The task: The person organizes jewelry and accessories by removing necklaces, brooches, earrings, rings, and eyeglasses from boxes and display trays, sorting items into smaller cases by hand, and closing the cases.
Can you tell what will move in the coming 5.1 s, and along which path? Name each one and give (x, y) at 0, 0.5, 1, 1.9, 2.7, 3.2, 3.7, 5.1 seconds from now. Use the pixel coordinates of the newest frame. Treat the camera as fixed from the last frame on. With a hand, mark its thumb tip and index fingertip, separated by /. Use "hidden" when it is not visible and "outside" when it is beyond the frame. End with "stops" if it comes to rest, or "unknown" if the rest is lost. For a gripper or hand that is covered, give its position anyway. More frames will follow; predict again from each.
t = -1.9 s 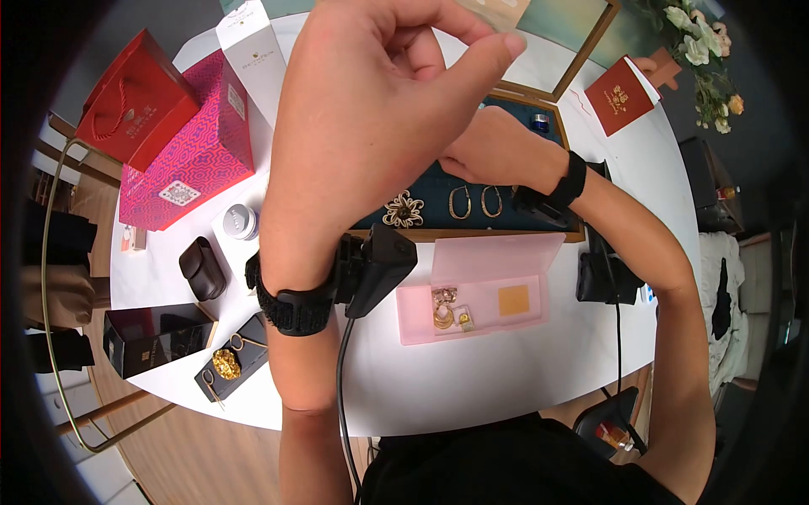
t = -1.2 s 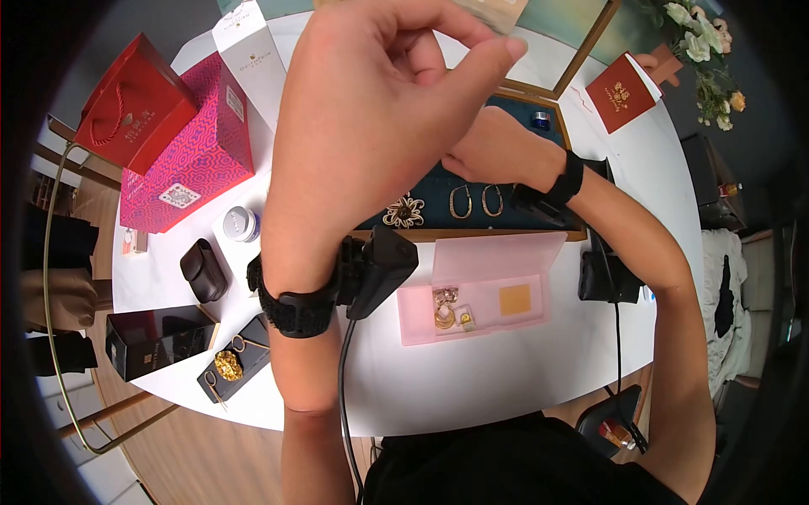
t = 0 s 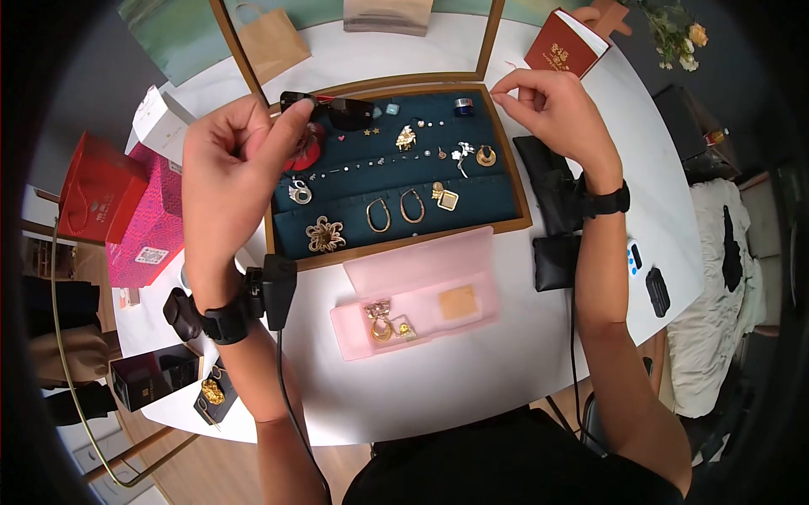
left hand: (308, 108)/(241, 158) (285, 134)/(247, 157) (306, 128)/(264, 156) (324, 131)/(283, 160) (318, 131)/(277, 162) (337, 133)/(300, 160) (339, 131)/(307, 157) (260, 136)/(263, 143)
right hand: (505, 98)/(502, 93) (508, 104)/(510, 104) (476, 133)/(477, 129) (479, 156)/(475, 138) (477, 148)/(474, 137) (450, 163)/(451, 160) (444, 183)/(442, 174) (498, 125)/(503, 121)

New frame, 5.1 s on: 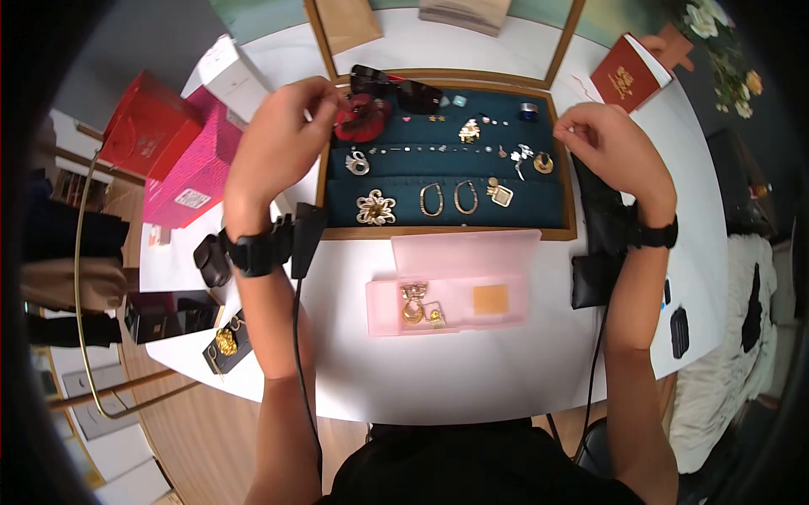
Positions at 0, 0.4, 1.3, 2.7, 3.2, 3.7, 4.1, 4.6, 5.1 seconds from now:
turquoise square earring: (459, 101) (459, 101) (459, 101) hidden hidden (565, 97) (551, 129) (571, 121) (592, 122)
left hand: (332, 99)/(333, 107) (349, 148)/(347, 141) (354, 103)/(325, 127) (457, 97)/(464, 96) (499, 89)/(503, 82) (555, 121)/(560, 85) (534, 151)/(527, 97) (554, 108)/(557, 96) (558, 102)/(584, 112)
right hand: (562, 133)/(566, 132) (583, 136)/(586, 134) (578, 135)/(582, 132) (622, 131)/(626, 125) (619, 123)/(623, 116) (605, 142)/(616, 92) (562, 148)/(565, 120) (578, 141)/(588, 107) (586, 144)/(598, 98)

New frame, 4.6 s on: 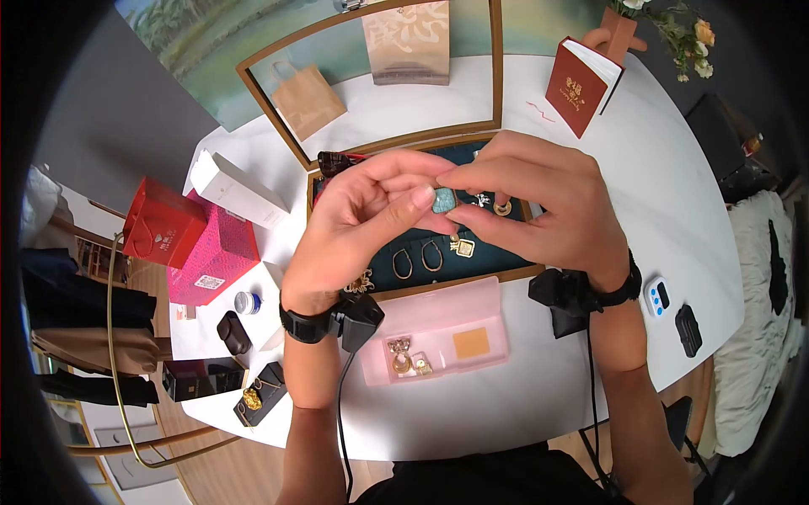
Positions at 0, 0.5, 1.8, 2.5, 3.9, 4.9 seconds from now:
left hand: (427, 191)/(448, 166) (414, 195)/(453, 186) (419, 197)/(461, 193) (425, 209)/(422, 194) (422, 190)/(427, 177) (421, 222)/(420, 180)
right hand: (462, 210)/(456, 180) (464, 213)/(447, 177) (463, 218)/(447, 174) (460, 220)/(447, 184) (456, 225)/(456, 180) (479, 199)/(463, 179)

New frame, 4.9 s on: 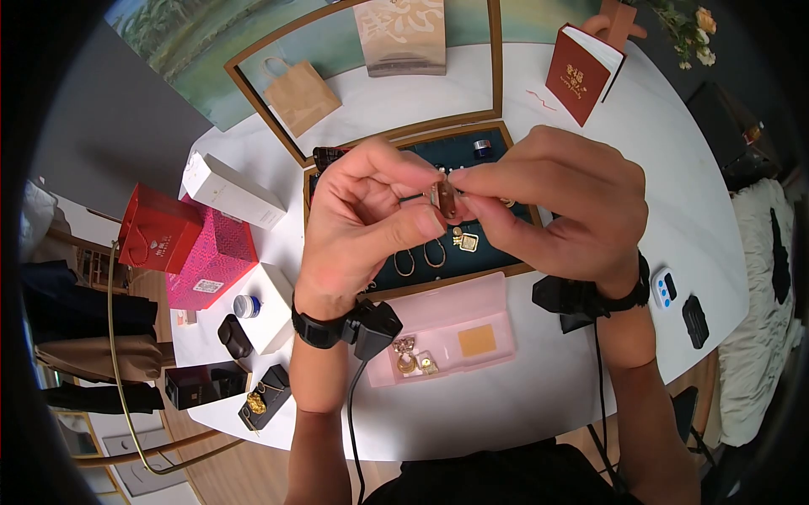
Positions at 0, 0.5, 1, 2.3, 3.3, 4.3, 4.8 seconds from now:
turquoise square earring: (445, 198) (446, 204) (458, 188) stops
left hand: (423, 221)/(421, 175) (439, 226)/(424, 188) (421, 185)/(448, 158) (434, 205)/(439, 162) (418, 180)/(444, 165) (405, 178)/(440, 172) (414, 184)/(440, 158)
right hand: (485, 194)/(468, 172) (483, 198)/(470, 184) (460, 214)/(451, 165) (468, 206)/(462, 163) (471, 200)/(460, 159) (474, 200)/(453, 150) (471, 198)/(449, 151)

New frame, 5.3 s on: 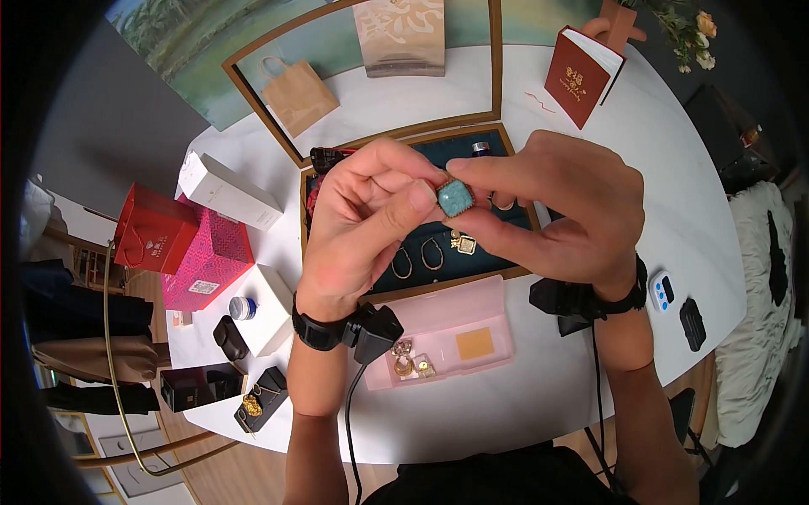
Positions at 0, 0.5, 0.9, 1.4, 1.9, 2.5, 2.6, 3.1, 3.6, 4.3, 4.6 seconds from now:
turquoise square earring: (455, 198) (449, 205) (457, 205) (456, 194) (466, 199) (459, 204) (459, 204) (461, 212) (464, 215) (468, 222) (467, 222)
left hand: (420, 193)/(438, 172) (423, 207)/(419, 167) (437, 234)/(409, 159) (429, 211)/(411, 156) (428, 203)/(426, 156) (433, 214)/(432, 169) (437, 213)/(435, 171) (430, 225)/(423, 191) (434, 233)/(425, 196) (435, 230)/(431, 215) (435, 226)/(429, 216)
right hand: (467, 208)/(456, 166) (460, 215)/(452, 174) (470, 203)/(441, 165) (461, 203)/(443, 155) (456, 219)/(454, 160) (458, 224)/(464, 162) (458, 225)/(464, 164) (454, 242)/(468, 173) (455, 248)/(472, 181) (459, 260)/(479, 197) (458, 263)/(482, 200)

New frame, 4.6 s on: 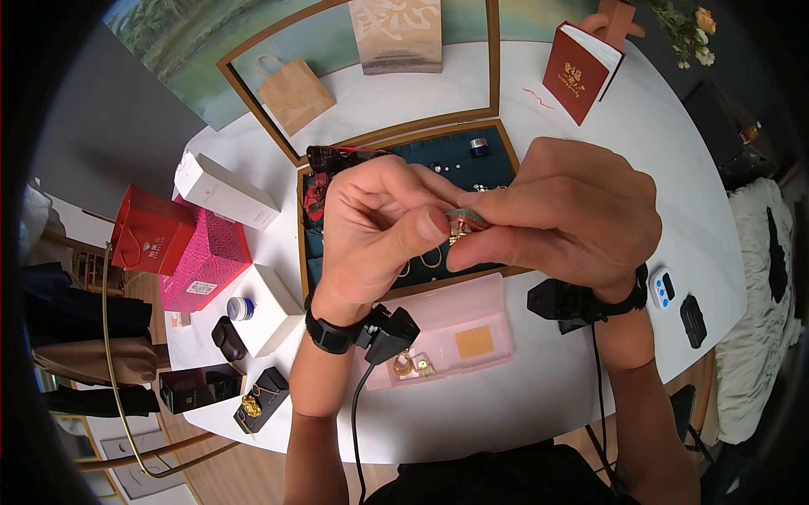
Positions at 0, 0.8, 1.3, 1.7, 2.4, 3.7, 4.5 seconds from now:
turquoise square earring: (465, 220) (462, 207) (456, 192) (458, 175) (454, 183) (503, 221) (497, 219)
left hand: (432, 225)/(426, 214) (435, 187)/(431, 208) (428, 176)/(416, 195) (419, 174)/(417, 169) (438, 203)/(423, 132) (404, 171)/(403, 124) (398, 177)/(402, 129)
right hand: (456, 262)/(480, 197) (451, 241)/(475, 188) (444, 220)/(458, 165) (455, 197)/(454, 157) (457, 209)/(439, 173) (510, 234)/(503, 215) (505, 232)/(500, 209)

